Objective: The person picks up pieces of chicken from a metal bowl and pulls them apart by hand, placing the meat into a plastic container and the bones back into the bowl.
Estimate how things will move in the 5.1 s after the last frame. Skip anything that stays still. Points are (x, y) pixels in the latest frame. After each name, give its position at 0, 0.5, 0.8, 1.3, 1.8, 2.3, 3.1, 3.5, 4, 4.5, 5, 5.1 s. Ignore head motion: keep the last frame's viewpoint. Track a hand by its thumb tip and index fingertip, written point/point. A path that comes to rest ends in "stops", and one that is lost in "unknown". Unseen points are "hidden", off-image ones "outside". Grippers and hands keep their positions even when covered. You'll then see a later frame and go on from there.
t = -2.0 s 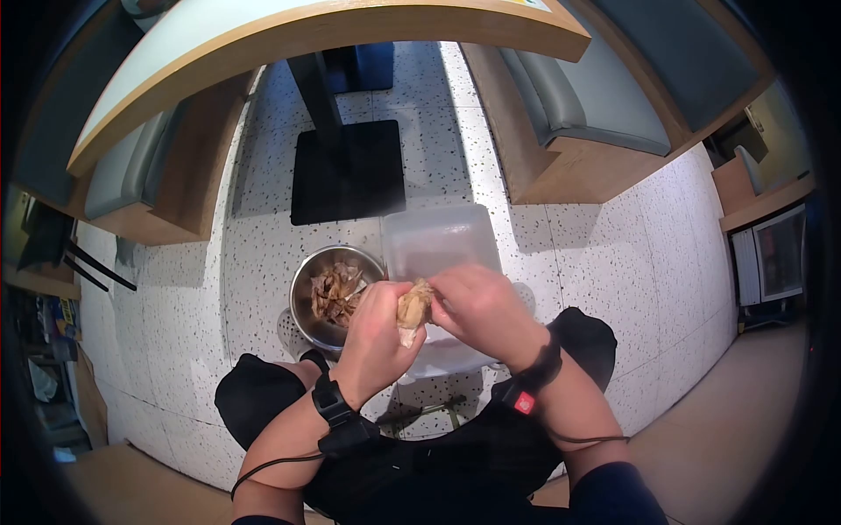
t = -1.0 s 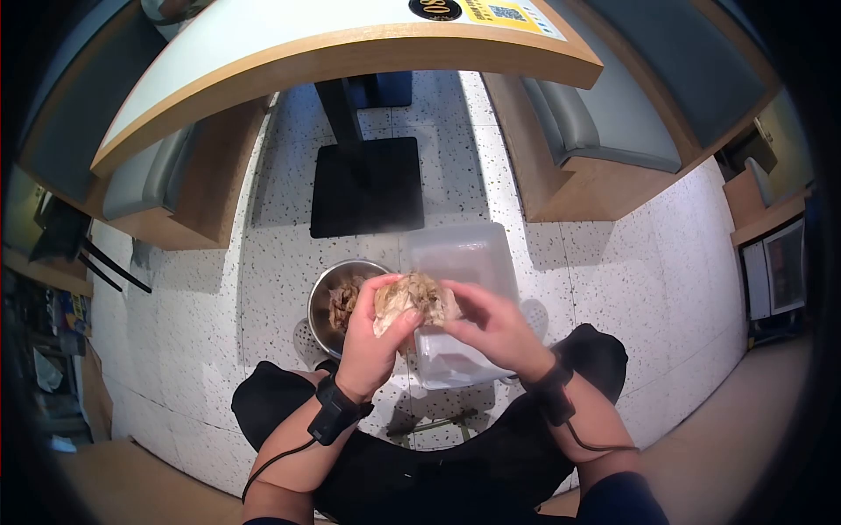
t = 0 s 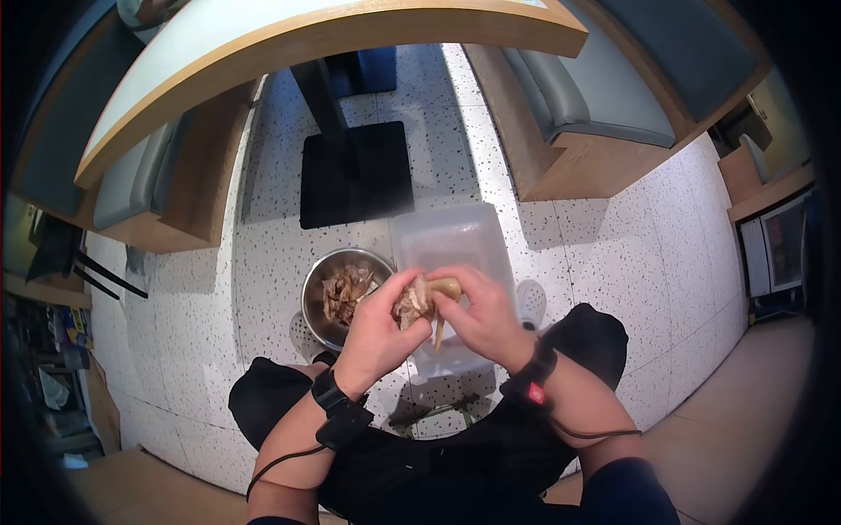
cooked chicken wing piece: (420, 299) (427, 296) (436, 285) (442, 283) (445, 277) (460, 289) (468, 278) (472, 285) (476, 285) (477, 278) (477, 273) (520, 240)
left hand: (426, 318)/(420, 277) (427, 319)/(421, 275) (434, 317)/(419, 272) (408, 299)/(428, 277) (412, 298)/(427, 278) (420, 317)/(424, 302) (422, 309)/(423, 303) (450, 309)/(453, 314) (452, 322)/(437, 332) (451, 321)/(438, 331) (450, 335)/(435, 346) (435, 332)/(419, 343)
right hand: (435, 299)/(435, 279) (445, 281)/(440, 278) (458, 264)/(451, 263) (471, 246)/(451, 256) (473, 244)/(451, 249) (473, 247)/(455, 253) (485, 240)/(478, 258) (479, 242)/(473, 260) (478, 241)/(477, 263) (484, 237)/(482, 261) (483, 245)/(493, 249) (514, 222)/(509, 230)

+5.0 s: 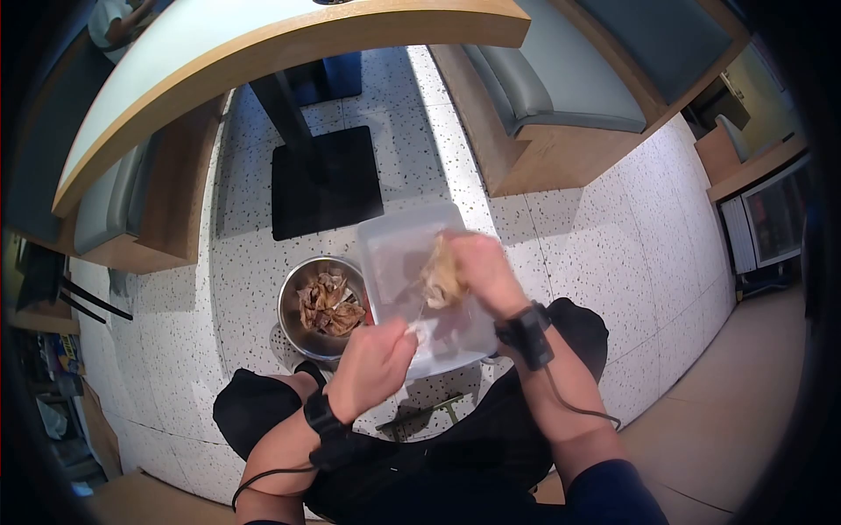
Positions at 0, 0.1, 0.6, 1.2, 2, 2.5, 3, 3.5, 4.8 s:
cooked chicken wing piece: (442, 274) (482, 238) (431, 281) (429, 282) (417, 319) (418, 328) stops
small chicken bone with meat: hidden hidden hidden hidden (381, 280) (406, 277) (404, 277) (411, 286) (405, 281)
left hand: (411, 340)/(398, 351) (396, 338)/(383, 349) (417, 301)/(422, 294) (427, 312)/(417, 295) (384, 286)/(390, 283) (407, 290)/(406, 281) (399, 285)/(400, 274) (409, 298)/(407, 291) (412, 291)/(406, 281)
right hand: (445, 246)/(456, 249) (473, 220)/(470, 228) (448, 232)/(452, 251) (447, 235)/(451, 259) (417, 328)/(427, 316) (415, 287)/(417, 284) (419, 278)/(417, 279) (422, 292)/(427, 280) (417, 290)/(416, 285)

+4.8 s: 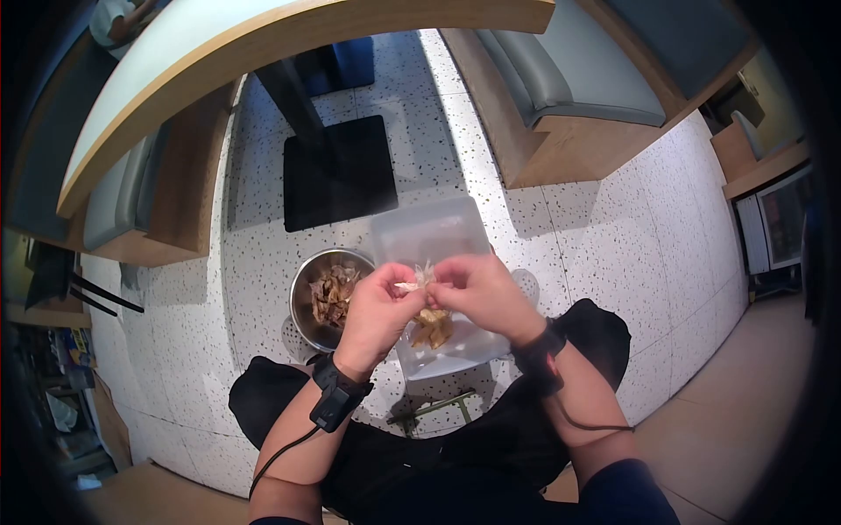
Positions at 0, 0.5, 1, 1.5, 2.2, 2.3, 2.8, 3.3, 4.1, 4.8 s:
cooked chicken wing piece: (431, 328) (431, 328) (431, 328) (425, 327) (416, 285) (415, 283) (404, 280) (389, 287) (400, 309) (396, 318)
left hand: (426, 290)/(421, 280) (421, 276)/(418, 268) (430, 286)/(426, 284) (407, 287)/(403, 267) (416, 320)/(403, 268) (417, 320)/(399, 260) (406, 308)/(370, 243) (390, 303)/(377, 258) (398, 312)/(401, 273) (397, 321)/(403, 285)
right hand: (432, 289)/(431, 284) (436, 271)/(431, 278) (446, 273)/(448, 270) (426, 316)/(437, 309) (438, 285)/(429, 260) (439, 284)/(430, 257) (434, 291)/(426, 255) (432, 300)/(423, 272) (432, 317)/(420, 295) (427, 329)/(414, 306)

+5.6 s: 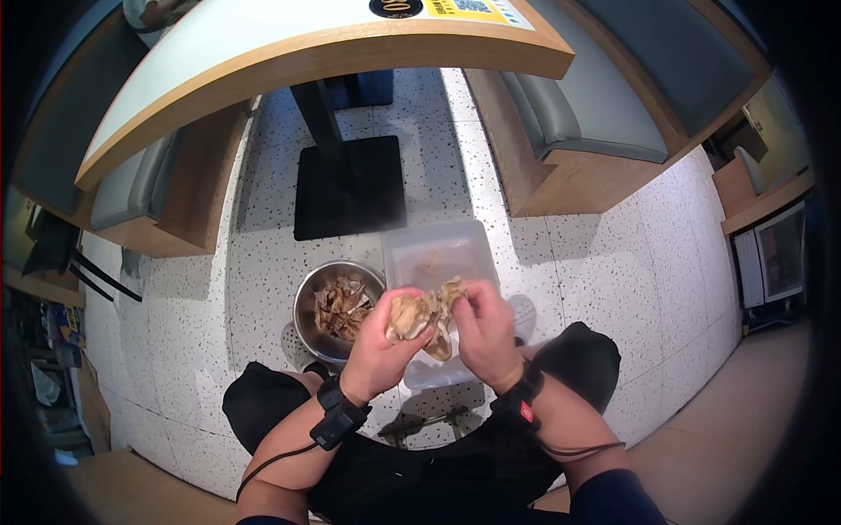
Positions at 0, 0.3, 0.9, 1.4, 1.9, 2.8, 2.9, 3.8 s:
cooked chicken wing piece: (422, 316) (425, 318) (428, 321) (436, 344) (452, 355) (422, 319) (421, 319) (408, 321)
left hand: (431, 332)/(423, 297) (433, 338)/(425, 299) (425, 332)/(422, 295) (419, 356)/(441, 327) (428, 375)/(457, 359) (414, 323)/(417, 292) (413, 323)/(413, 292) (407, 319)/(401, 299)
right hand: (453, 300)/(454, 297) (455, 298)/(456, 299) (459, 289)/(446, 293) (458, 288)/(446, 312) (446, 306)/(443, 329) (457, 283)/(441, 294) (456, 287)/(445, 294) (468, 277)/(466, 279)

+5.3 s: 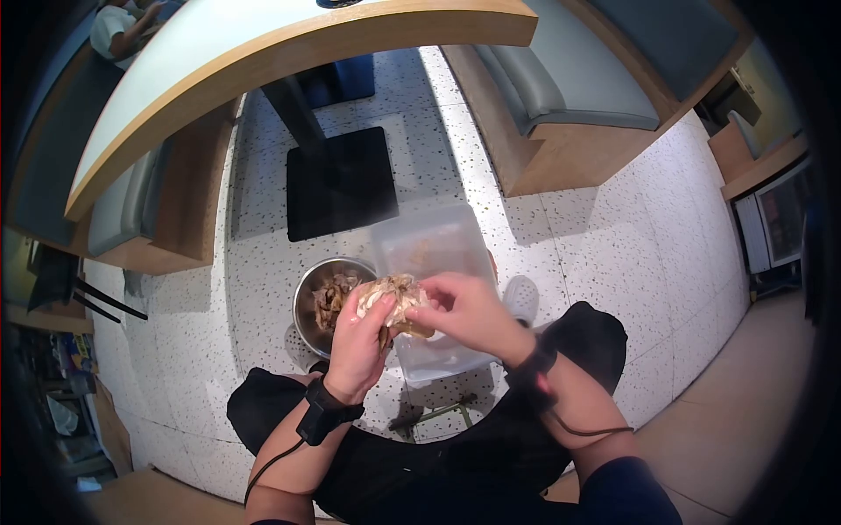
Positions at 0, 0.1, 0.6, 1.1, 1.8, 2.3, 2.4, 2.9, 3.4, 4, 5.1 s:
cooked chicken wing piece: (394, 304) (396, 304) (394, 301) (392, 307) (398, 314) (384, 325) (383, 324) (359, 312) (377, 305) (395, 311) (391, 304)
left hand: (390, 298)/(391, 282) (390, 295)/(392, 282) (394, 296)/(394, 286) (390, 299)/(391, 288) (389, 306)/(395, 292) (370, 318)/(378, 299) (370, 315)/(378, 297) (352, 303)/(356, 288) (364, 295)/(372, 285) (387, 302)/(388, 289) (397, 319)/(385, 282)
right hand: (415, 304)/(417, 293) (413, 311)/(418, 296) (414, 307)/(423, 296) (413, 312)/(422, 304) (417, 307)/(427, 307) (418, 322)/(430, 322) (417, 320)/(429, 320) (448, 281)/(455, 281) (432, 293)/(427, 274) (422, 312)/(433, 308) (441, 283)/(433, 255)

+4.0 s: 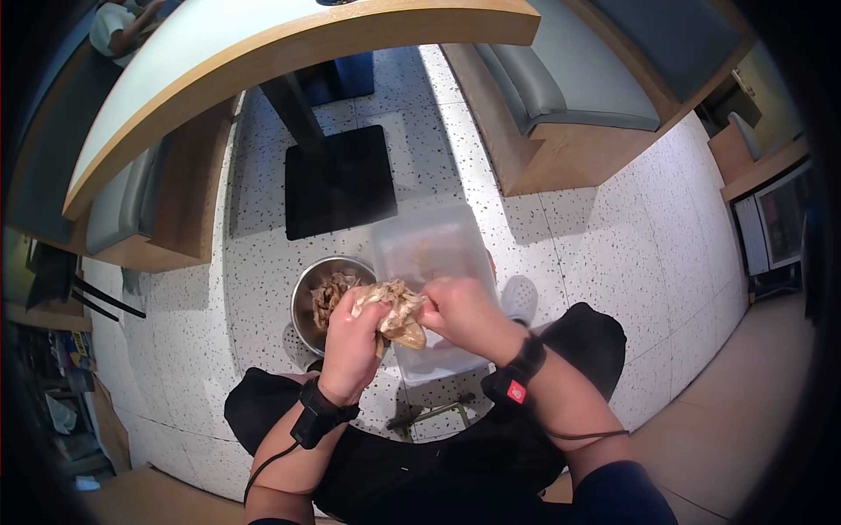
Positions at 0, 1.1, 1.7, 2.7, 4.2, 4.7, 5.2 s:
left hand: (385, 302)/(386, 289) (395, 319)/(384, 282) (411, 325)/(399, 287) (401, 325)/(394, 292) (398, 323)/(391, 292) (390, 315)/(383, 283) (386, 316)/(383, 284)
right hand: (420, 313)/(431, 308) (440, 284)/(432, 255) (424, 304)/(420, 278) (424, 302)/(426, 292) (423, 303)/(425, 296) (420, 305)/(419, 282) (416, 306)/(415, 293)

